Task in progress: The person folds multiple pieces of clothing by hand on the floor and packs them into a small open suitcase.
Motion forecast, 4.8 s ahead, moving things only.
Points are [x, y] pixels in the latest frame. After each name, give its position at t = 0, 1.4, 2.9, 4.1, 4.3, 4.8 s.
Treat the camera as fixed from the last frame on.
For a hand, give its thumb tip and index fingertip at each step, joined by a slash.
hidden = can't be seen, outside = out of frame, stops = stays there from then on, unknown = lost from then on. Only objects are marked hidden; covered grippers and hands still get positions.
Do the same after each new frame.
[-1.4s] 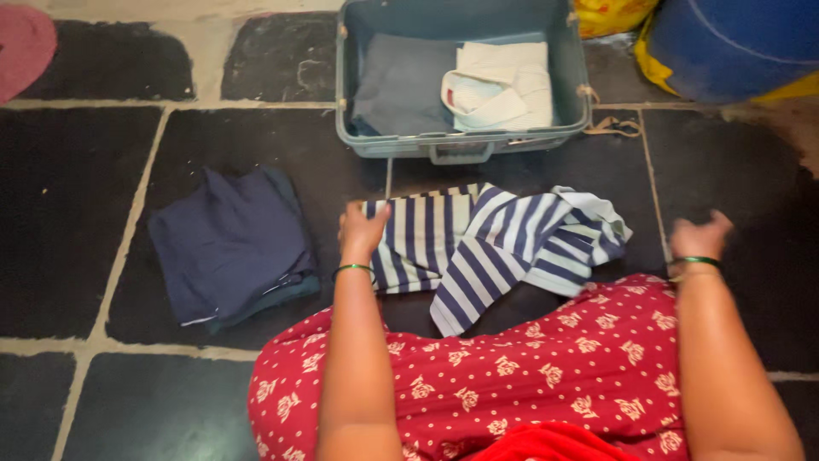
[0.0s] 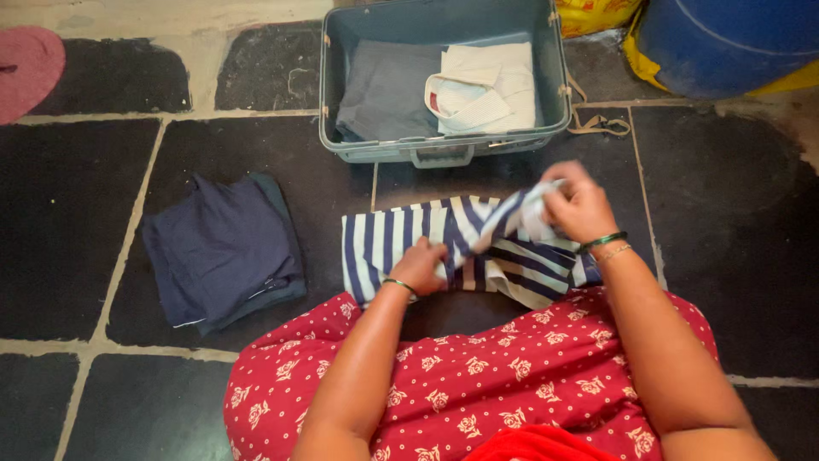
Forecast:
navy and white striped polo shirt: [476, 246] [433, 262] [465, 238] [452, 248] stops
left hand: [446, 288]/[448, 257] [367, 323]/[360, 297] [283, 215]/[280, 208] [295, 237]/[263, 231] [289, 230]/[267, 217] [284, 236]/[261, 222]
right hand: [540, 198]/[540, 179] [579, 261]/[577, 233] [677, 114]/[681, 111] [593, 201]/[605, 218] [599, 196]/[619, 192] [612, 254]/[622, 221]

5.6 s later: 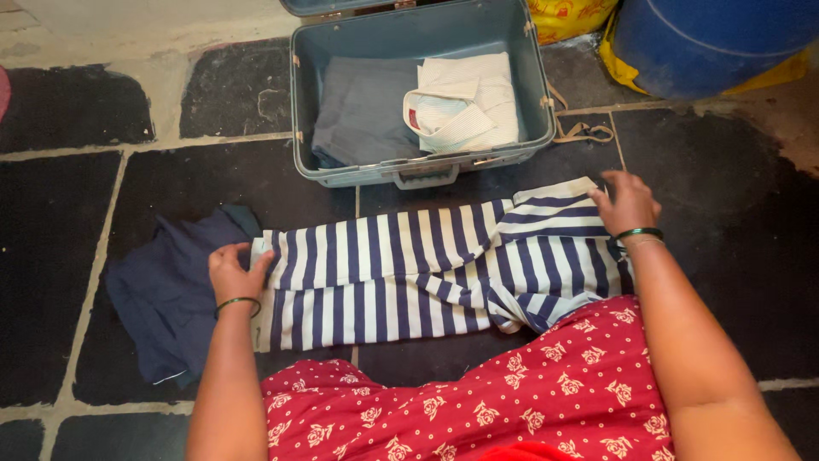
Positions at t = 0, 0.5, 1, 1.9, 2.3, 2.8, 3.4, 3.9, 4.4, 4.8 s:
navy and white striped polo shirt: [442, 271] [444, 270] [439, 273] [463, 259] [451, 255] [455, 254] [449, 251] [446, 250] [439, 252] [448, 259]
left hand: [272, 259]/[244, 247] [405, 249]/[395, 236] [507, 237]/[503, 219] [307, 312]/[310, 274] [299, 286]/[309, 257] [368, 361]/[372, 284] [353, 355]/[371, 284] [355, 349]/[361, 282] [331, 287]/[319, 265] [455, 276]/[452, 244]
right hand: [593, 192]/[608, 176] [589, 212]/[612, 205] [601, 197]/[602, 194] [539, 224]/[549, 193] [533, 296]/[560, 270] [577, 278]/[575, 264] [583, 273]/[574, 258] [572, 245]/[587, 241] [607, 202]/[608, 185] [611, 235]/[603, 212]

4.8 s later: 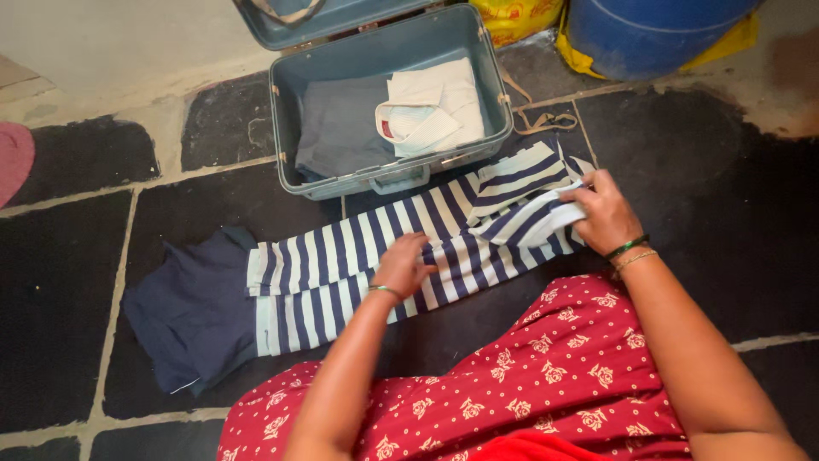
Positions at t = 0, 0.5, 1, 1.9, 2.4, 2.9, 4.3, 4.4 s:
navy and white striped polo shirt: [422, 252] [450, 245] [436, 256] [445, 256] [442, 250] [432, 249] [420, 253] [421, 256]
left hand: [433, 268]/[427, 238] [416, 316]/[414, 293] [231, 390]/[236, 383] [280, 328]/[280, 314] [255, 326]/[260, 316] [279, 302]/[269, 305] [275, 331]/[268, 342] [277, 333]/[267, 345]
right hand: [572, 214]/[560, 192] [656, 162]/[661, 175] [651, 202]/[645, 205] [583, 226]/[578, 219] [630, 220]/[624, 217] [563, 187]/[576, 178] [577, 212]/[583, 199] [583, 211]/[580, 190]

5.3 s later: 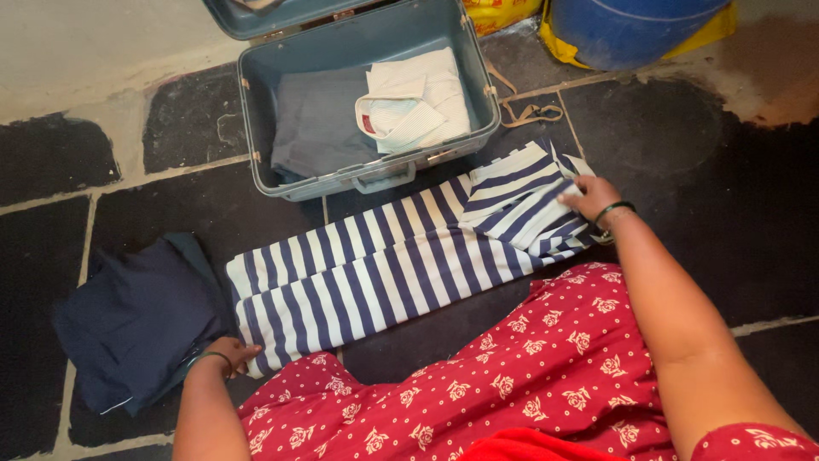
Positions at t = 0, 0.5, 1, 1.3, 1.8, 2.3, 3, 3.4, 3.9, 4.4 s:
navy and white striped polo shirt: [409, 259] [410, 259] [411, 260] [410, 258] [414, 258] [416, 257] [418, 258] [471, 237] [480, 233] [482, 232]
left hand: [264, 347]/[249, 364] [263, 347]/[246, 363] [263, 343]/[248, 359] [265, 344]/[250, 359] [264, 344]/[248, 358] [275, 338]/[249, 357] [269, 336]/[252, 333] [397, 263]/[366, 235] [345, 280]/[343, 270] [343, 250]/[345, 249]
right hand: [559, 198]/[568, 187] [539, 161]/[539, 152] [519, 147]/[523, 136] [585, 201]/[594, 185] [519, 247]/[524, 235] [537, 207]/[550, 200] [550, 195]/[574, 185] [530, 199]/[541, 194] [461, 248]/[485, 246] [475, 269]/[498, 243]

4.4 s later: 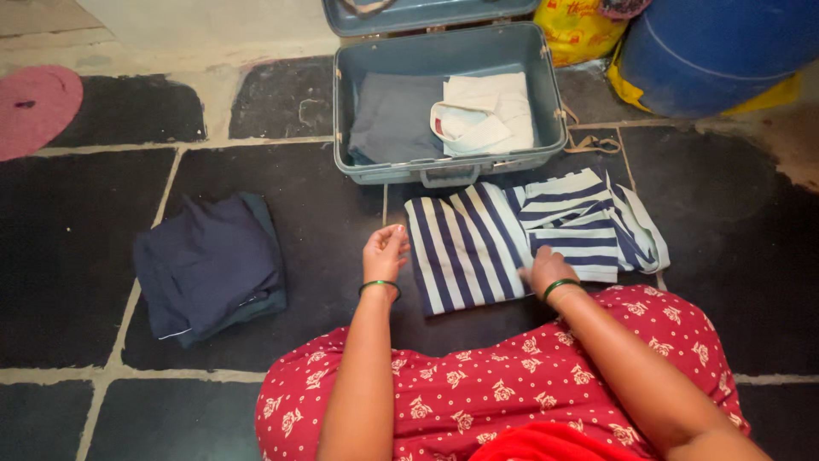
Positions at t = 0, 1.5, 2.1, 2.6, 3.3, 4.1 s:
navy and white striped polo shirt: [527, 241] [503, 257] [483, 263] [494, 249] [466, 272] [443, 144]
left hand: [401, 230]/[401, 230] [348, 218]/[350, 219] [358, 217]/[360, 218] [360, 217]/[363, 218] [371, 218]/[374, 220] [361, 217]/[365, 218]
right hand: [515, 274]/[541, 254] [478, 289]/[478, 252] [513, 253]/[513, 250] [512, 232]/[509, 226] [482, 261]/[477, 254] [454, 134]/[435, 116]

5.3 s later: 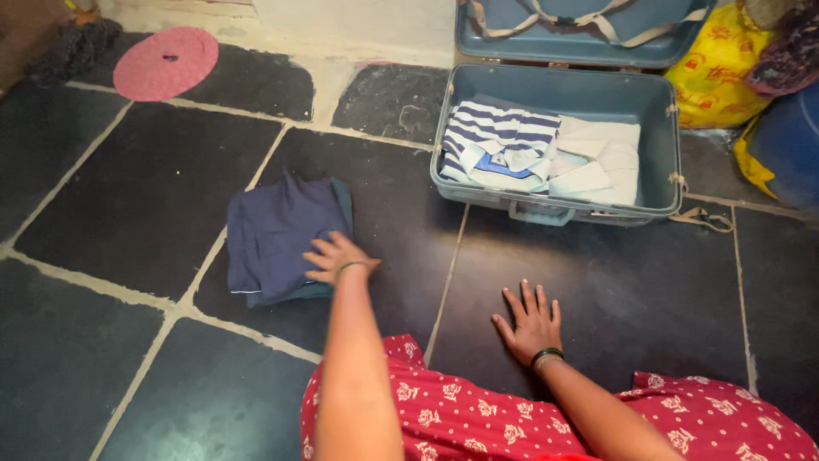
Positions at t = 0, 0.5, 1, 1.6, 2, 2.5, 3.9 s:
navy pants with white piping: [287, 236] [285, 228] [522, 269] [530, 316] [546, 334] [558, 346] [577, 356]
left hand: [379, 262]/[328, 232] [324, 229]/[315, 213] [438, 244]/[441, 250] [534, 388]/[534, 333] [522, 345]/[528, 311] [552, 285]/[544, 276] [518, 299]/[505, 251]
right hand: [496, 317]/[508, 288] [495, 316]/[508, 287] [584, 301]/[580, 295] [583, 364]/[556, 328] [574, 312]/[565, 301] [525, 357]/[540, 338] [561, 304]/[567, 268]

